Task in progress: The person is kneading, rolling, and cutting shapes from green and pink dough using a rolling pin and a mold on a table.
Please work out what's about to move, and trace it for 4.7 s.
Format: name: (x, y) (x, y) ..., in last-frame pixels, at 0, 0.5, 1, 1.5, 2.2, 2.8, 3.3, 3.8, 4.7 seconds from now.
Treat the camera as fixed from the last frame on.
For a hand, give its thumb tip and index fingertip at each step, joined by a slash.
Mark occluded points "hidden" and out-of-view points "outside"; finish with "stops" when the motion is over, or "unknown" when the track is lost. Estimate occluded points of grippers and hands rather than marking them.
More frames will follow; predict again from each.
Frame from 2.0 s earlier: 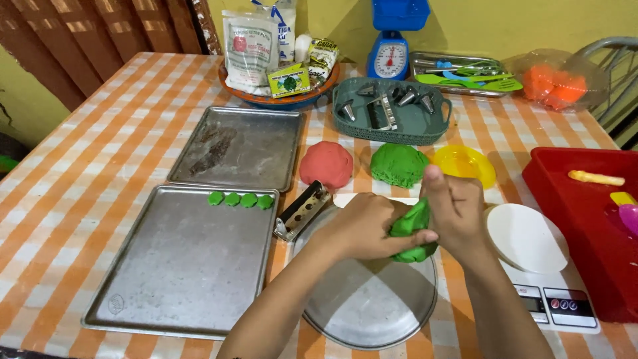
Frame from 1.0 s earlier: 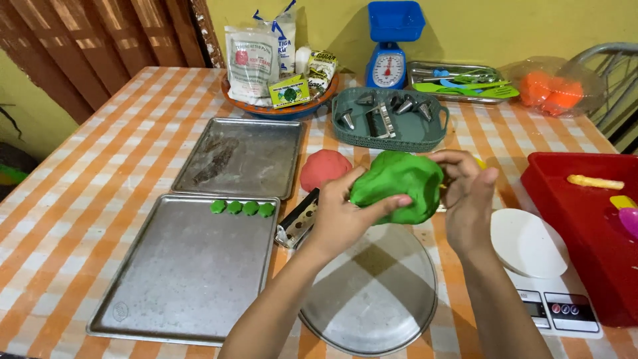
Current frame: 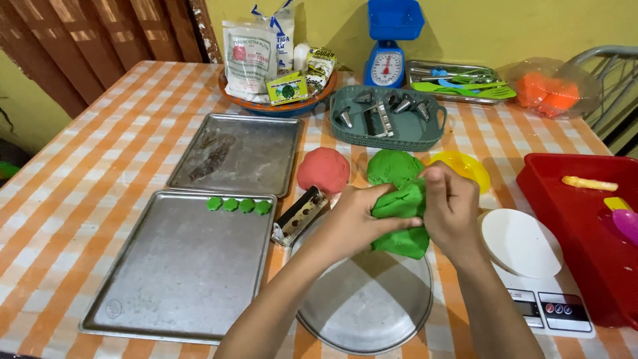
green dough piece: (404, 217) (402, 212) (408, 198) (400, 217) (386, 231) (389, 219) (377, 224) (356, 268) (353, 271)
left hand: (417, 224)/(401, 214) (386, 189)/(374, 221) (411, 207)/(401, 193) (397, 217)/(376, 220) (398, 209)/(359, 224) (396, 215)/(382, 204) (367, 203)/(353, 203) (336, 225)/(326, 199) (370, 232)/(361, 194)
right hand: (441, 166)/(421, 195) (469, 171)/(431, 163) (411, 188)/(411, 189) (400, 204)/(407, 192) (394, 199)/(396, 208) (421, 179)/(427, 226) (381, 188)/(398, 214) (339, 239)/(348, 231) (329, 235)/(321, 214)

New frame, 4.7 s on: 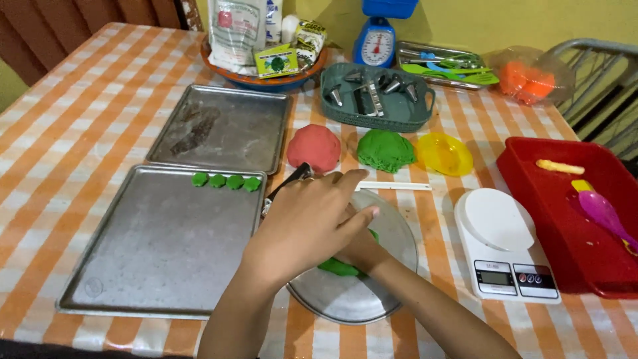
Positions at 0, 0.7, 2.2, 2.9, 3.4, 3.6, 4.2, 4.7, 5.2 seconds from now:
left hand: (373, 210)/(362, 172) (400, 188)/(404, 157) (369, 235)/(362, 204) (375, 244)/(389, 240) (375, 269)/(380, 254) (393, 280)/(395, 255) (310, 199)/(317, 191) (341, 257)/(339, 217) (344, 238)/(342, 226)
right hand: (322, 215)/(314, 195) (372, 187)/(361, 183) (355, 191)/(354, 174) (359, 205)/(350, 197) (369, 209)/(365, 229) (349, 220)/(344, 227) (335, 236)/(328, 219) (353, 273)/(359, 229) (352, 274)/(356, 228)

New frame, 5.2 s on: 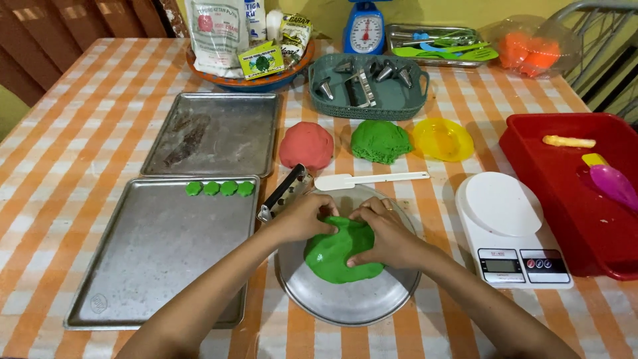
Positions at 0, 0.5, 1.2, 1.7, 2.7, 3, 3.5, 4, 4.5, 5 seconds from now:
green dough piece: (344, 249) (347, 225) (347, 252) (341, 256) (350, 253) (350, 251) (345, 247) (339, 251) stops
left hand: (336, 231)/(334, 219) (332, 214)/(339, 192) (338, 216)/(342, 205) (353, 233)/(351, 197) (364, 282)/(340, 223) (366, 305)/(350, 236) (392, 273)/(392, 216) (353, 253)/(348, 206) (328, 249)/(321, 200) (321, 234)/(313, 195)
right hand: (347, 267)/(350, 219) (367, 222)/(359, 207) (368, 204)/(356, 192) (322, 217)/(328, 190) (316, 222)/(324, 181) (316, 207)/(321, 180) (328, 204)/(327, 184) (326, 241)/(332, 208) (313, 248)/(315, 215) (327, 212)/(326, 190)

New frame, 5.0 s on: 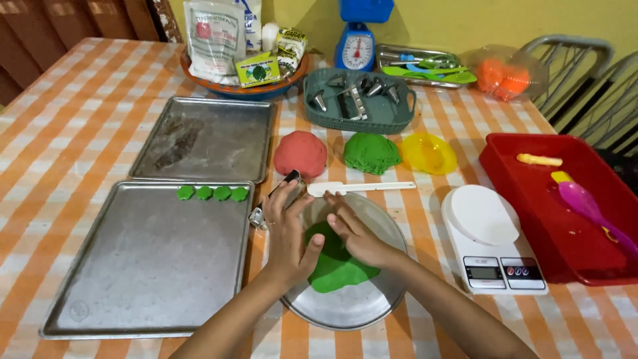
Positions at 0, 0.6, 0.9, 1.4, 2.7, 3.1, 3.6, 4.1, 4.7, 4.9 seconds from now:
green dough piece: (340, 258) (340, 259) (340, 258) (342, 256) (342, 257) (342, 254) (342, 255) (338, 258) (351, 251) (352, 251)
left hand: (323, 237)/(313, 200) (330, 240)/(319, 205) (333, 239)/(322, 206) (347, 243)/(323, 211) (321, 233)/(289, 170) (314, 225)/(286, 169) (315, 215)/(303, 177) (333, 229)/(326, 194) (362, 268)/(352, 218) (368, 269)/(352, 222)
right hand: (325, 217)/(323, 196) (311, 211)/(315, 186) (317, 204)/(320, 178) (331, 189)/(340, 167) (311, 238)/(311, 201) (307, 260)/(311, 224) (322, 242)/(321, 214) (322, 240)/(322, 211) (393, 184)/(367, 178) (384, 181)/(361, 176)

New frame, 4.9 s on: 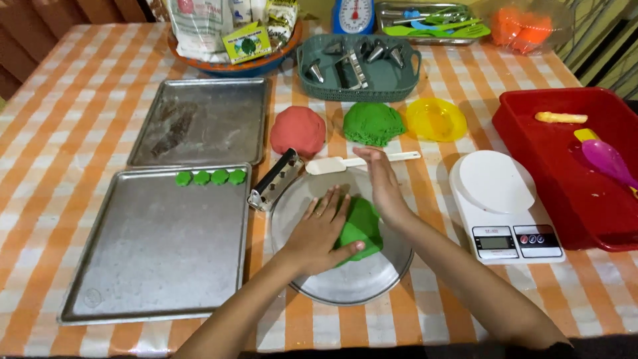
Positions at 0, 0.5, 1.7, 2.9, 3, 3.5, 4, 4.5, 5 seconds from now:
green dough piece: (351, 229) (340, 236) (350, 235) (346, 249) (346, 249) (344, 252) (344, 236) stops
left hand: (367, 247)/(351, 199) (237, 181)/(258, 150) (338, 226)/(327, 197) (338, 230)/(339, 210) (339, 229)/(341, 208) (337, 230)/(339, 213) (326, 227)/(327, 216) (331, 281)/(331, 256) (336, 282)/(333, 257)
right hand: (381, 154)/(358, 150) (298, 209)/(307, 177) (361, 201)/(356, 176) (355, 235)/(351, 206) (354, 227)/(350, 204) (359, 238)/(352, 220) (372, 227)/(364, 220) (376, 284)/(368, 259) (354, 281)/(352, 259)

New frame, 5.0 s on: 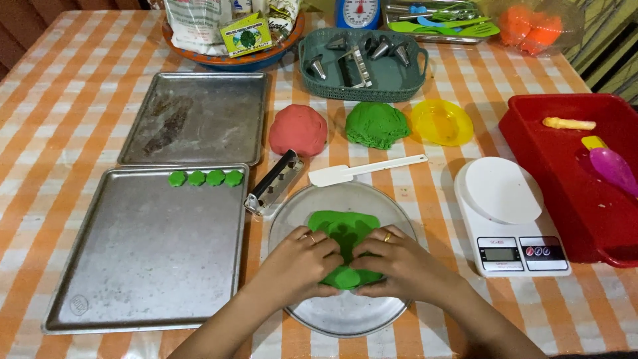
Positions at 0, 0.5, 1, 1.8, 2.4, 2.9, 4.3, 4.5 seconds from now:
green dough piece: (344, 248) (344, 241) (345, 243) (346, 242) (345, 242) (348, 242) (348, 231) (349, 231)
left hand: (335, 290)/(333, 265) (341, 275)/(338, 273) (338, 278)/(336, 265) (338, 274)/(341, 263) (348, 271)/(344, 261) (347, 273)/(345, 256) (339, 254)/(336, 240) (340, 250)/(334, 240)
right hand: (354, 292)/(353, 268) (352, 280)/(351, 259) (359, 283)/(353, 263) (362, 285)/(349, 266) (356, 282)/(354, 261) (360, 281)/(355, 256) (372, 259)/(366, 243) (368, 264)/(363, 249)

